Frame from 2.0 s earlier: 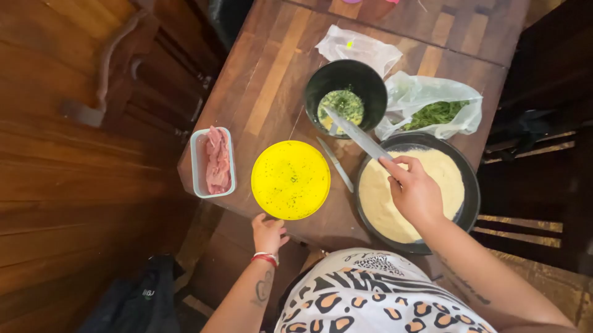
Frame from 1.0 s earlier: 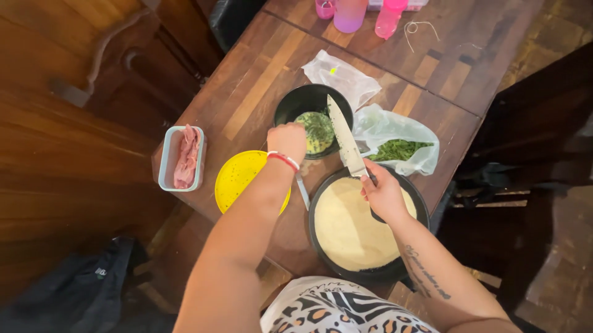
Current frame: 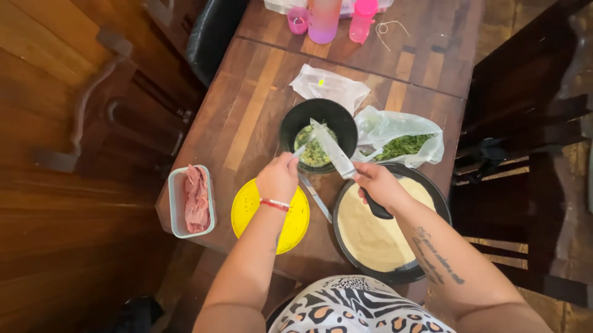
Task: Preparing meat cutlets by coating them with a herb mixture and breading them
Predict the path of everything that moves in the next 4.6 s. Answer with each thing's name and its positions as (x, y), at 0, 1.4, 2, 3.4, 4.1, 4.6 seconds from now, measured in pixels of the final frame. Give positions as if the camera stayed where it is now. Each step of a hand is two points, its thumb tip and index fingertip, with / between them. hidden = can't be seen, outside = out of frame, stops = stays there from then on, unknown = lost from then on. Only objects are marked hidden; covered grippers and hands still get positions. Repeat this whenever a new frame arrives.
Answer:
large kitchen knife with black handle: (344, 165) (365, 172) (339, 196) (319, 224) (284, 231) (284, 241)
left hand: (298, 161)/(294, 162) (304, 153)/(299, 149) (200, 216)/(191, 181) (254, 232)/(253, 218) (244, 249)/(254, 226) (232, 248)/(238, 239)
right hand: (353, 176)/(350, 164) (387, 202)/(383, 179) (363, 217)/(350, 197) (334, 246)/(331, 225) (310, 253)/(293, 231) (313, 262)/(289, 239)

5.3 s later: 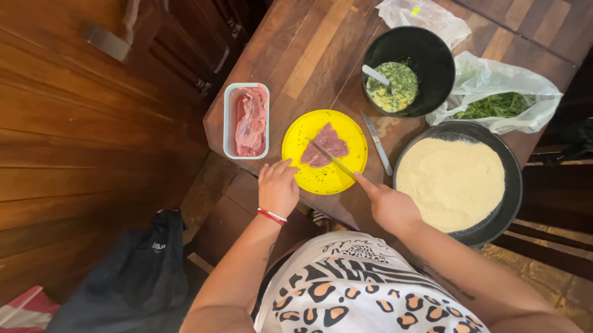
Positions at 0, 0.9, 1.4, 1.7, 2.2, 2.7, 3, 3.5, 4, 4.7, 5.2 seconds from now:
large kitchen knife with black handle: (350, 174) (366, 160) (383, 167) (383, 163) (361, 168) (354, 176) (354, 175) (378, 172) (392, 173) (356, 182) (355, 187)
slice of raw meat: (325, 147) (326, 147) (331, 138) (330, 128) (328, 151) (328, 151) (328, 151) (334, 150) (338, 153) (318, 159) (323, 158)
left hand: (293, 178)/(298, 170) (313, 163)/(303, 153) (333, 142)/(326, 138) (331, 146)/(342, 118) (303, 180)/(304, 181) (295, 182)/(297, 181) (292, 181)/(293, 180) (331, 145)/(320, 136) (341, 136)/(336, 134) (311, 171)/(305, 173) (318, 163)/(314, 161)
right hand: (376, 199)/(357, 171) (385, 188)/(376, 163) (399, 197)/(392, 167) (399, 192)/(393, 165) (388, 198)/(370, 170) (380, 202)/(361, 175) (380, 206)/(362, 178) (394, 199)/(387, 173) (407, 202)/(403, 176) (380, 208)/(366, 183) (376, 212)/(363, 186)

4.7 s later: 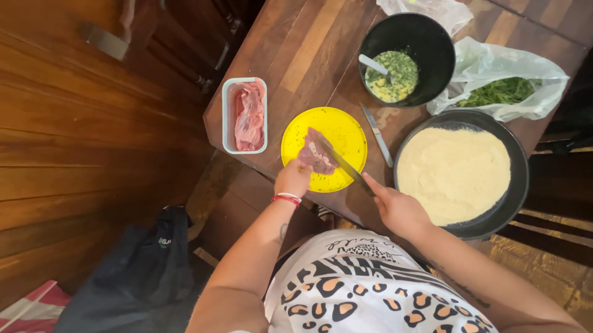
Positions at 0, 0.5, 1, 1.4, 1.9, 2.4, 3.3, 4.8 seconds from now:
large kitchen knife with black handle: (355, 175) (354, 180) (353, 180) (349, 180) (359, 177) (375, 164) (375, 160) (349, 170)
slice of raw meat: (318, 153) (323, 151) (321, 152) (321, 151) (324, 154) (334, 129) (335, 136) (330, 141)
left hand: (311, 165)/(305, 167) (318, 157)/(313, 155) (311, 153)/(307, 154) (307, 156)/(302, 156) (320, 154)/(313, 154) (324, 141)/(320, 149) (319, 138)/(324, 138) (315, 148)/(313, 155)
right hand: (379, 200)/(364, 175) (375, 204)/(362, 178) (375, 206)/(363, 178) (372, 206)/(359, 180) (383, 205)/(370, 179) (394, 198)/(386, 170) (393, 190)/(386, 164) (372, 195)/(355, 172)

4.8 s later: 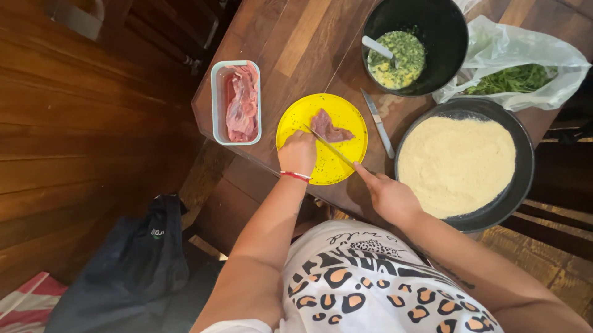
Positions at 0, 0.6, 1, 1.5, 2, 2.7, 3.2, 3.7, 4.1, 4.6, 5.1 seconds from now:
large kitchen knife with black handle: (348, 162) (337, 153) (356, 167) (354, 167) (358, 163) (363, 161) (357, 160) (371, 160) (362, 158) (356, 160) (357, 159)
left hand: (313, 136)/(310, 144) (312, 136)/(310, 143) (312, 137)/(310, 144) (321, 144)/(317, 147) (316, 139)/(313, 142) (318, 143)/(316, 147) (314, 140)/(310, 135) (324, 140)/(322, 140) (317, 135)/(314, 138) (305, 142)/(305, 139) (322, 136)/(317, 136)
right hand: (372, 188)/(355, 163) (361, 178)/(343, 153) (382, 196)/(364, 170) (373, 191)/(360, 166) (381, 188)/(364, 162) (387, 181)/(368, 158) (379, 179)/(363, 157) (393, 180)/(379, 156) (388, 183)/(372, 158) (382, 186)/(366, 163) (382, 186)/(368, 161)

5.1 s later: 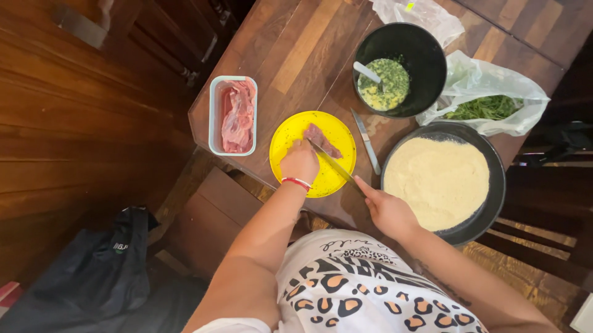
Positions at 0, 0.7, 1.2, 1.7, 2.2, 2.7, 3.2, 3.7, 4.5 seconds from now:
large kitchen knife with black handle: (347, 175) (342, 177) (330, 173) (337, 177) (351, 190) (349, 189) (343, 177) (334, 168) (367, 192)
left hand: (314, 152)/(310, 151) (308, 149)/(305, 155) (308, 153)/(304, 158) (307, 146)/(303, 153) (293, 130)/(298, 138) (315, 164)/(310, 164) (308, 152)/(306, 159) (309, 155)/(306, 155) (284, 134)/(283, 137)
right hand: (370, 201)/(357, 177) (364, 203)/(352, 178) (350, 196)/(339, 174) (359, 200)/(346, 178) (374, 214)/(359, 190) (373, 213)/(358, 189) (364, 199)/(350, 177) (354, 187)/(340, 166) (397, 217)/(377, 193)

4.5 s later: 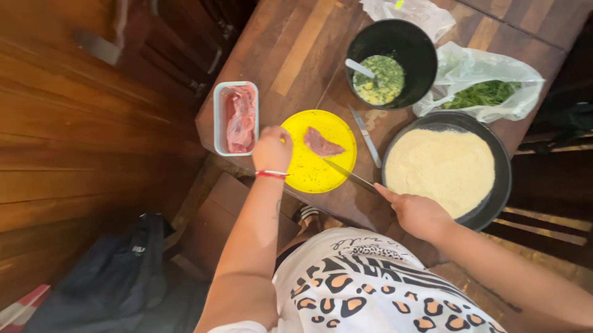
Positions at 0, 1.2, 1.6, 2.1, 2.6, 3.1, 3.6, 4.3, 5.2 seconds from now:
large kitchen knife with black handle: (365, 183) (350, 178) (345, 178) (348, 180) (354, 182) (364, 178) (377, 184) (377, 181) (369, 183)
left hand: (284, 134)/(284, 136) (235, 122)/(227, 126) (233, 119)/(225, 122) (230, 116)/(224, 119) (230, 117)/(221, 118) (302, 135)/(301, 137) (330, 152)/(325, 149) (315, 142)/(313, 136) (312, 157)/(315, 143)
right hand: (396, 206)/(375, 185) (375, 203)/(361, 179) (370, 205)/(357, 181) (370, 207)/(358, 182) (377, 210)/(366, 184) (382, 212)/(376, 184) (387, 217)/(386, 187) (387, 210)/(385, 184) (382, 212)/(379, 186)

